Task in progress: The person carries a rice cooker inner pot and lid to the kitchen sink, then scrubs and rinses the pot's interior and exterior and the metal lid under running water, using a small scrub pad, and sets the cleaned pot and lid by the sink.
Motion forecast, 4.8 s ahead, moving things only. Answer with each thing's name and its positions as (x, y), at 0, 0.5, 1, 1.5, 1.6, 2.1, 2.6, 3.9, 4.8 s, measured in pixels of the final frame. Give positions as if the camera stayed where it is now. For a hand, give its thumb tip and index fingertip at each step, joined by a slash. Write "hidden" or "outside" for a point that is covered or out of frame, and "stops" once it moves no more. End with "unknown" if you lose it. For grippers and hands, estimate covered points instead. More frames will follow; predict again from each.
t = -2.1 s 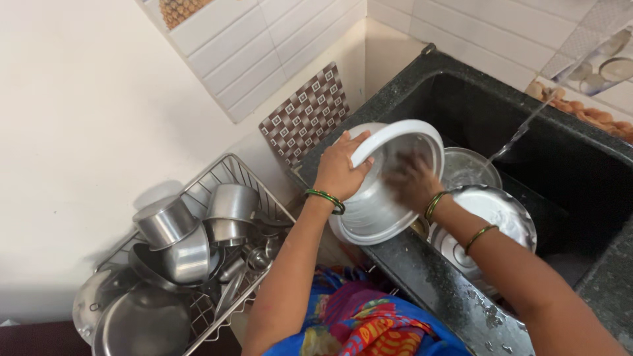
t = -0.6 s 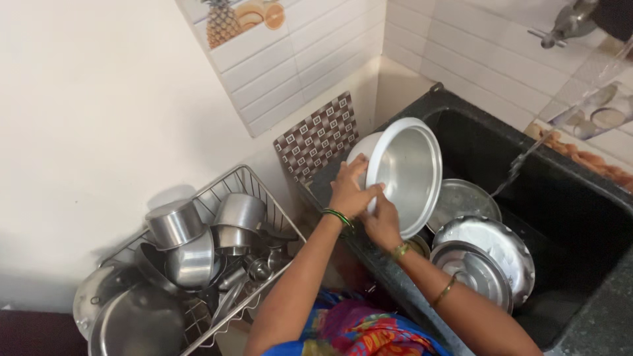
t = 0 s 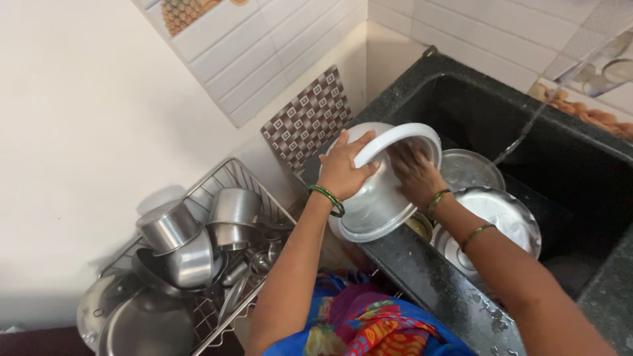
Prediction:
aluminium rice cooker pot: (382, 182) (380, 180) (378, 178) (379, 181) (378, 182) (370, 174) (368, 175) (361, 176) (373, 175)
small green scrub pad: (403, 155) (399, 159) (396, 162) (393, 165) (396, 158) hidden hidden (361, 182) (343, 159)
left hand: (378, 169)/(374, 136) (370, 162)/(367, 136) (364, 165)/(361, 137) (364, 169)/(360, 139) (366, 169)/(362, 138) (349, 154)/(340, 126) (365, 170)/(353, 145) (316, 168)/(315, 163) (325, 176)/(327, 175)
right hand: (399, 192)/(396, 161) (341, 197)/(332, 185) (361, 206)/(364, 185) (390, 199)/(386, 177) (390, 190)/(389, 166) (371, 240)/(365, 206) (326, 232)/(336, 213) (362, 180)/(358, 178) (348, 173)/(342, 171)

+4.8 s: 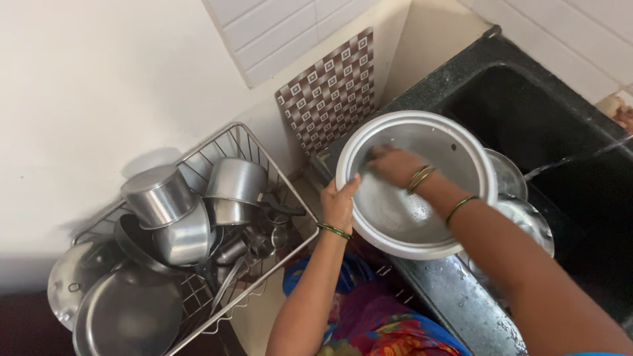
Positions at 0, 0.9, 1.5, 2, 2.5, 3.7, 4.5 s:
aluminium rice cooker pot: (415, 184) (419, 188) (419, 189) (421, 186) (421, 188) (425, 192) (472, 218)
small green scrub pad: (376, 155) (407, 160) (393, 187) hidden hidden (472, 179) (545, 178)
left hand: (358, 176)/(357, 173) (361, 178)/(360, 173) (359, 179)/(360, 174) (362, 173)/(361, 169) (363, 178)/(362, 172) (411, 251)/(417, 241) (448, 167)/(434, 167)
right hand: (379, 173)/(371, 169) (411, 174)/(412, 173) (400, 198)/(399, 193) (382, 233)/(374, 224) (417, 183)/(422, 181) (473, 167)/(459, 159) (537, 173)/(541, 166)

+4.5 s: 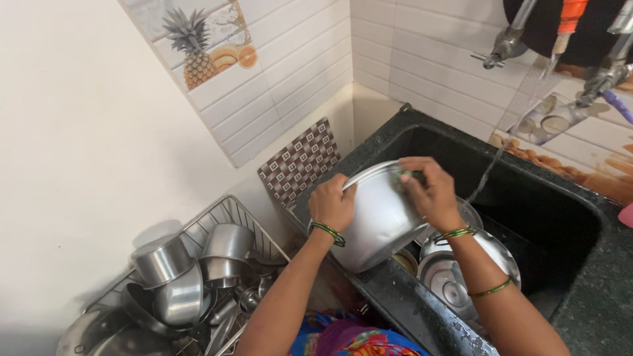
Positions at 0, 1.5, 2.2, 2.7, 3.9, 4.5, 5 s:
aluminium rice cooker pot: (378, 215) (372, 229) (369, 225) (360, 229) (363, 232) (368, 231) (362, 231)
small green scrub pad: (409, 178) hidden (408, 192) hidden (374, 201) (394, 200) (401, 197)
left hand: (355, 183)/(349, 186) (348, 192)/(347, 207) (318, 187)/(325, 206) (360, 188)/(343, 206) (338, 195)/(337, 209) (331, 195)/(332, 208) (325, 194)/(323, 210)
right hand: (404, 176)/(405, 172) (347, 210)/(358, 206) (386, 195)/(397, 196) (349, 201)/(361, 201) (357, 207)/(376, 202) (374, 205)/(391, 202) (380, 197)/(390, 206)

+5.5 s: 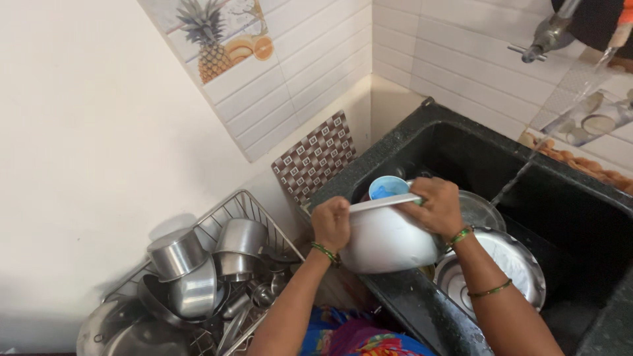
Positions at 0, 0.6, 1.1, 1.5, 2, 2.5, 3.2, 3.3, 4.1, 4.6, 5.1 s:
aluminium rice cooker pot: (389, 233) (385, 234) (395, 236) (398, 237) (398, 228) (408, 214) (390, 226) (389, 220) (391, 222) (390, 220) (401, 215)
small green scrub pad: (420, 200) (406, 200) (435, 202) (413, 204) hidden hidden hidden hidden hidden hidden hidden
left hand: (345, 200)/(346, 212) (361, 197)/(356, 211) (369, 202)/(352, 214) (401, 223)/(371, 221) (375, 212)/(361, 220) (379, 196)/(377, 207) (341, 221)/(351, 206) (344, 215)/(356, 200) (348, 210)/(348, 225) (335, 214)/(349, 204) (385, 197)/(380, 207)
right hand: (396, 204)/(416, 203) (384, 204)/(408, 205) (411, 203)/(424, 205) (399, 210)/(413, 203) (435, 188)/(424, 197) (360, 264)/(361, 226) (419, 193)/(421, 182) (400, 204)/(425, 171) (394, 195)/(414, 168) (391, 218)/(419, 172) (364, 244)/(378, 201)

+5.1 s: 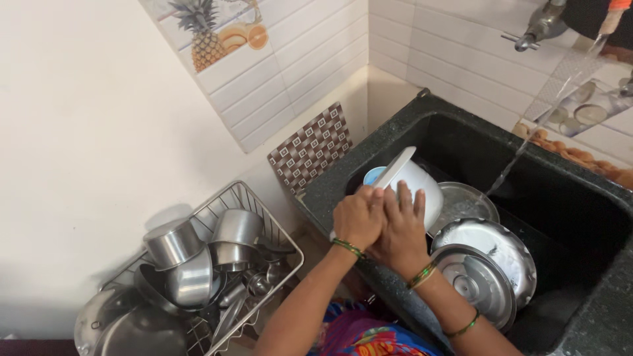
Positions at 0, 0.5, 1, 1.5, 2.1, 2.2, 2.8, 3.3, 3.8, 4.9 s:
aluminium rice cooker pot: (398, 205) (378, 222) (390, 212) (383, 217) (392, 230) (397, 223) (384, 202) (380, 223) (395, 180) (372, 185)
left hand: (382, 187)/(377, 197) (321, 211)/(323, 225) (340, 197)/(352, 199) (376, 191)/(363, 206) (344, 213)/(342, 223) (335, 213)/(342, 219) (377, 190)/(367, 196) (356, 214)/(338, 224) (401, 212)/(392, 213) (383, 245)/(388, 234)
right hand: (361, 233)/(376, 191) (417, 182)/(399, 190) (389, 206)/(420, 160) (359, 233)/(380, 183) (438, 197)/(418, 200) (442, 189)/(427, 190) (349, 241)/(358, 198) (415, 179)/(401, 182) (425, 205)/(410, 195) (424, 184)/(414, 179)

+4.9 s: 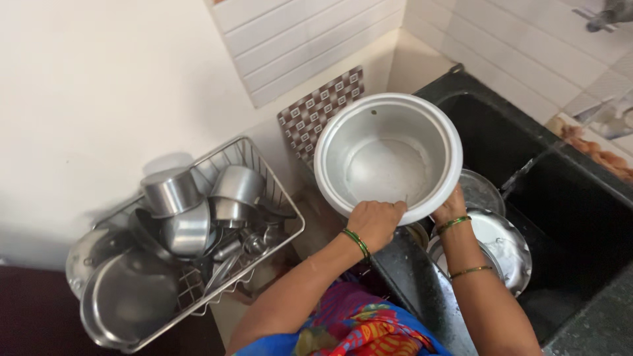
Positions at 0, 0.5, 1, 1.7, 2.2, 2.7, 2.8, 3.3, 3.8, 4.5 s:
aluminium rice cooker pot: (388, 159) (352, 154) (356, 157) (351, 161) stops
small green scrub pad: hidden (417, 191) (439, 205) hidden hidden hidden (507, 176) hidden hidden hidden
round steel cooker lid: (466, 272) (466, 272) (466, 272) (457, 276) (474, 263) (486, 224) (493, 216) (488, 214) (427, 196) (411, 176)
left hand: (390, 224)/(397, 213) (366, 212)/(370, 201) (370, 205)/(375, 198) (454, 229)/(453, 213) (451, 239)/(448, 225) (459, 222)/(470, 195) (456, 206)/(469, 181) (423, 194)/(420, 188) (370, 189)/(369, 178) (352, 182)/(357, 167)
right hand: (441, 166)/(431, 159) (423, 178)/(422, 176) (449, 176)/(446, 196) (453, 255)/(448, 244) (434, 246)/(436, 248) (491, 194)/(489, 188) (506, 180)/(501, 167) (423, 151)/(434, 143) (358, 125)/(350, 116) (321, 148)/(308, 135)

